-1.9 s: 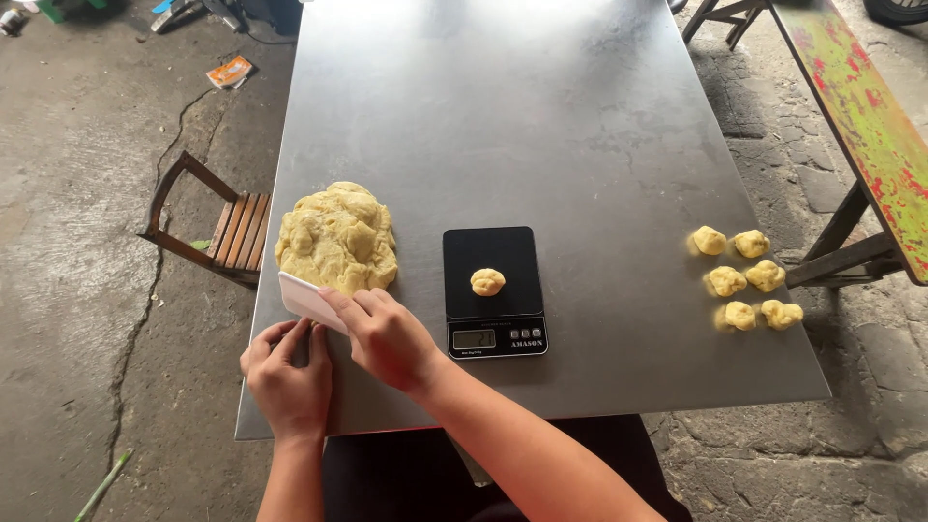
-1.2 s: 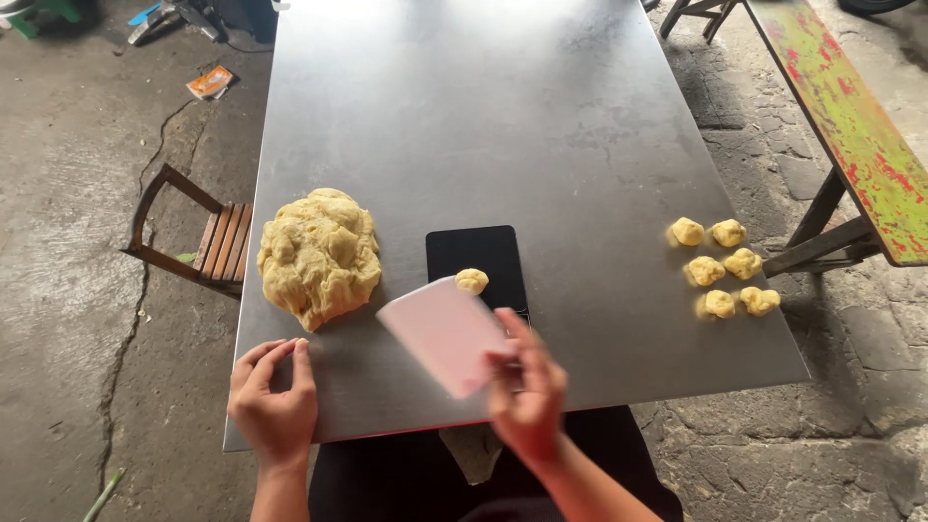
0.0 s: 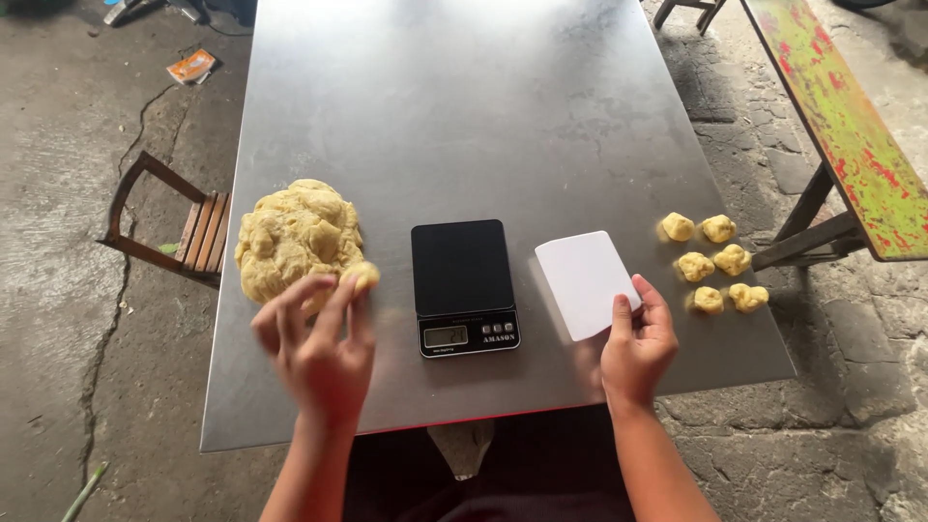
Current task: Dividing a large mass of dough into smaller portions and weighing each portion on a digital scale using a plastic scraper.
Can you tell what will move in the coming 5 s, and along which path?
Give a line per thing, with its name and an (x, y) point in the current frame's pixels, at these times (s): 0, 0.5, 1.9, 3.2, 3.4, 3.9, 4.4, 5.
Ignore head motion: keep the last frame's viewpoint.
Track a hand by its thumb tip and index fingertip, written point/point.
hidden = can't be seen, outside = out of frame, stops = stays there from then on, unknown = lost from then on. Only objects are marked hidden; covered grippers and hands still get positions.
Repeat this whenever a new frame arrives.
small yellow dough ball: (361, 276) (365, 359) (347, 363) (376, 329) (428, 267) (460, 263) stops
left hand: (356, 285)/(357, 284) (386, 393)/(321, 354) (352, 392)/(316, 358) (378, 336)/(362, 325) (432, 281)/(415, 265) (337, 338)/(282, 317) (307, 343)/(269, 330) (301, 346)/(289, 322)

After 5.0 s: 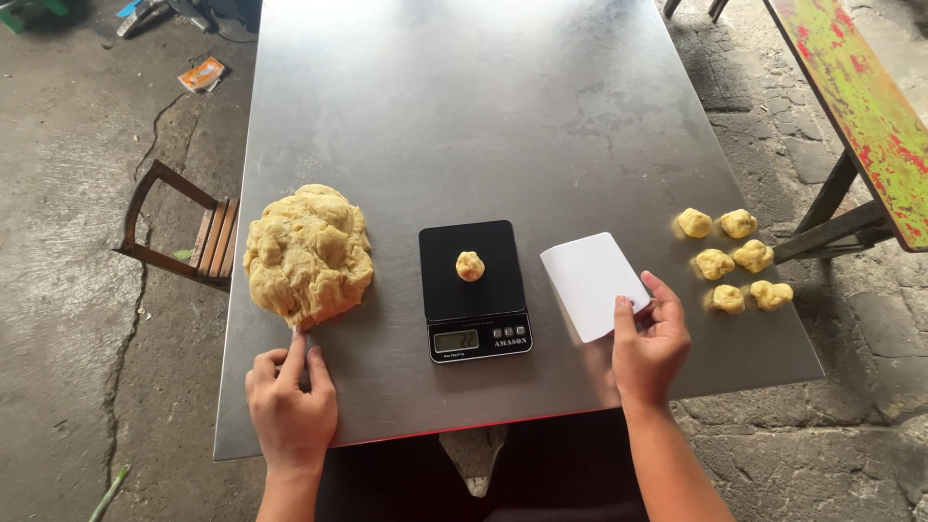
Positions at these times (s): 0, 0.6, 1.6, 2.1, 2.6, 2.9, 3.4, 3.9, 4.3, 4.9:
small yellow dough ball: (470, 265) (470, 265) (466, 262) (377, 371) (377, 361) (377, 371) (389, 359) (358, 385) (387, 327) (472, 271)
left hand: (312, 353)/(299, 329) (320, 352)/(298, 330) (469, 267)/(466, 253) (393, 402)/(377, 375) (429, 397)/(369, 354) (432, 416)/(368, 373) (399, 369)/(384, 338) (369, 408)/(355, 378) (388, 336)/(386, 321) (393, 337)/(375, 316)

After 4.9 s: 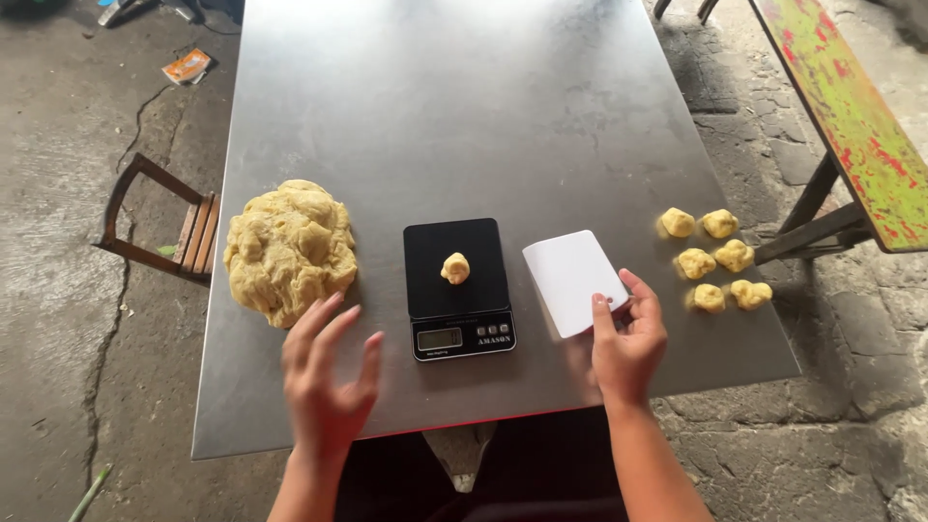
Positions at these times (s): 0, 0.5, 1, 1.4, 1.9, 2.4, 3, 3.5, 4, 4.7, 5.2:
white plastic scraper: (576, 281) (579, 283) (581, 284) (581, 284) (583, 285) (592, 316) (569, 315) stops
small yellow dough ball: (455, 268) (455, 268) (455, 268) (455, 268) (455, 268) (455, 268) (466, 270) (542, 370) (766, 337) stops
left hand: (373, 333)/(354, 312) (306, 381)/(264, 357) (279, 325)/(260, 312) (292, 325)/(266, 318) (282, 320)/(265, 320) (454, 293)/(446, 246) (461, 270)/(468, 274) (518, 400)/(510, 355) (294, 389)/(242, 362) (302, 371)/(247, 354) (302, 370)/(251, 355)
right hand: (600, 297)/(623, 275) (587, 301)/(620, 271) (586, 303)/(621, 271) (588, 306)/(622, 272) (590, 307)/(622, 271) (596, 340)/(635, 302) (590, 339)/(639, 305) (534, 390)/(543, 357) (752, 340)/(785, 328) (753, 335)/(796, 322) (754, 339)/(784, 326)

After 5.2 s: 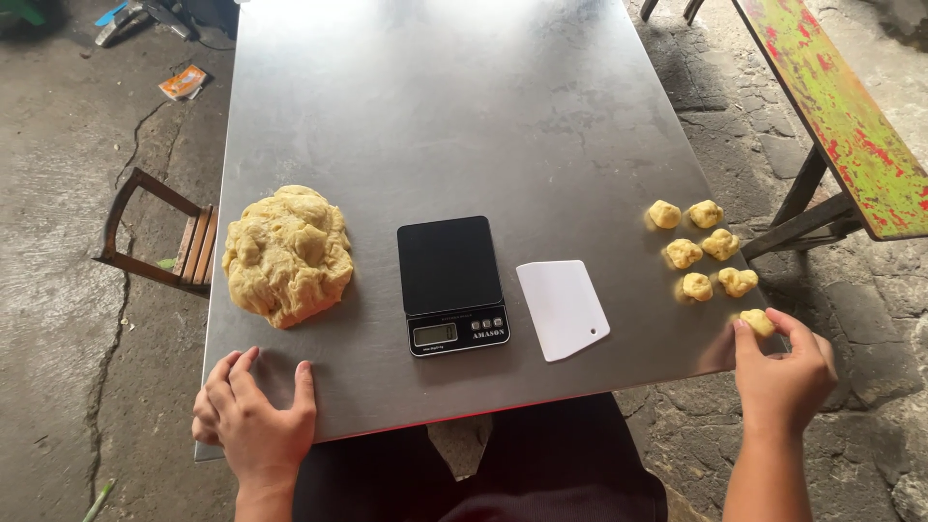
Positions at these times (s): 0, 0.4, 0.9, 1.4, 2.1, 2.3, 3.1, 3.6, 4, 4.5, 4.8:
white plastic scraper: (561, 307) (561, 307) (561, 307) (561, 307) (561, 307) (561, 307) (561, 307) (564, 309) (561, 267) (246, 299) (232, 327)
left hand: (303, 369)/(253, 356) (304, 368)/(252, 355) (305, 349)/(237, 333) (306, 319)/(266, 312) (287, 348)/(286, 339) (311, 338)/(268, 314) (285, 358)/(288, 350) (295, 331)/(278, 314) (283, 361)/(284, 347) stops
right hand: (744, 324)/(773, 311) (744, 320)/(785, 306) (577, 322)/(602, 300) (563, 316)/(606, 287) (540, 324)/(611, 280) (531, 329)/(608, 278) (531, 331)/(607, 280) (533, 328)/(616, 267) (571, 275)/(587, 242) (302, 302)/(223, 267) (270, 325)/(209, 314)

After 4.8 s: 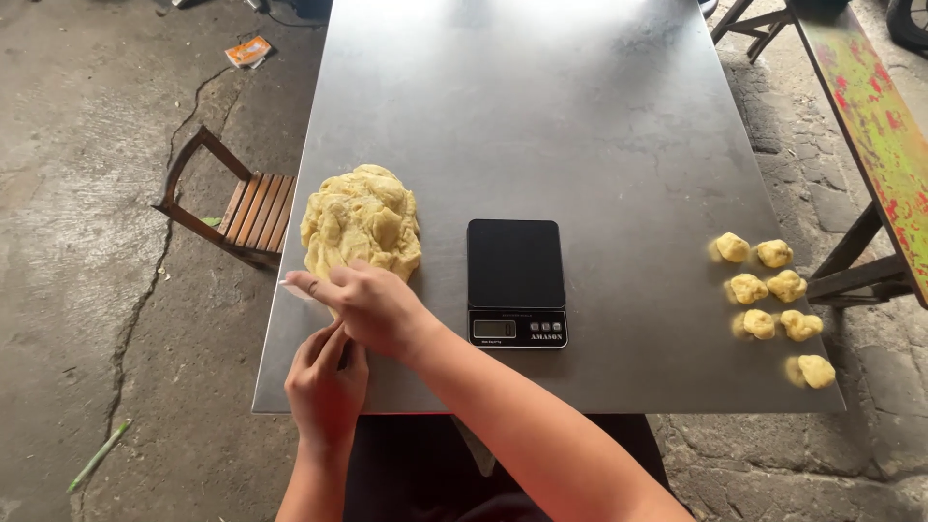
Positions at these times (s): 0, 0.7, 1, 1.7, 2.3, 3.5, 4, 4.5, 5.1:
white plastic scraper: (307, 291) (359, 302) (496, 340) (627, 327) (628, 331) (637, 327) stops
small yellow dough ball: hidden (358, 326) (358, 341) (428, 353) (459, 376) (386, 356) (392, 358) (397, 360) (435, 358)
left hand: (345, 330)/(353, 322) (352, 344)/(357, 335) (374, 370)/(319, 342) (457, 404)/(448, 376) (464, 378)/(468, 358) (388, 384)/(373, 353) (467, 352)/(429, 309) (412, 401)/(392, 355) (487, 431)/(466, 373)
right hand: (340, 295)/(290, 275) (410, 326)/(358, 283) (520, 351)/(525, 312) (640, 338)/(675, 311) (622, 341)/(686, 312) (628, 340)/(675, 316) stops

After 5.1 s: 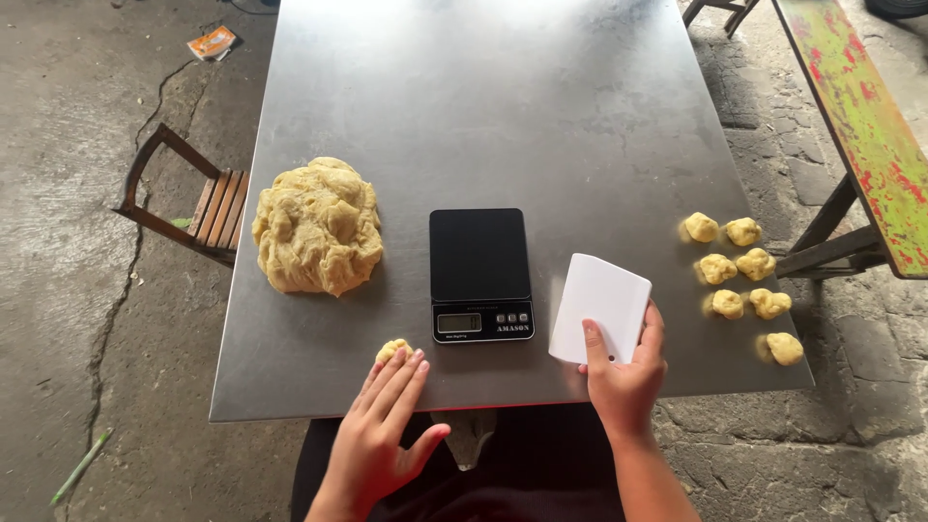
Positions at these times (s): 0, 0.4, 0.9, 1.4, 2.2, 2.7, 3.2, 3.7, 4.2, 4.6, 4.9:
white plastic scraper: (599, 309) (598, 309) (510, 320) (369, 328) (391, 333) (475, 328) (642, 313) (628, 308) (624, 310) stops
small yellow dough ball: (393, 354) (358, 344) (372, 347) (370, 348) (319, 363) (314, 362) (326, 350) (393, 298) (469, 240) (495, 246) (495, 246)
left hand: (450, 425)/(425, 368) (380, 371)/(333, 324) (387, 368)/(373, 338) (369, 363)/(356, 345) (319, 373)/(304, 357) (333, 377)/(306, 355) (334, 354)/(324, 323) (365, 352)/(373, 339) (492, 234)/(495, 215) (434, 285)/(430, 264) (399, 358)/(367, 310)
right hand: (588, 325)/(642, 296) (586, 325)/(640, 297) (506, 346)/(561, 288) (392, 346)/(366, 309) (401, 345)/(396, 293) (484, 335)/(515, 285) (648, 319)/(691, 295) (637, 312)/(677, 288) (630, 316)/(672, 291) stops

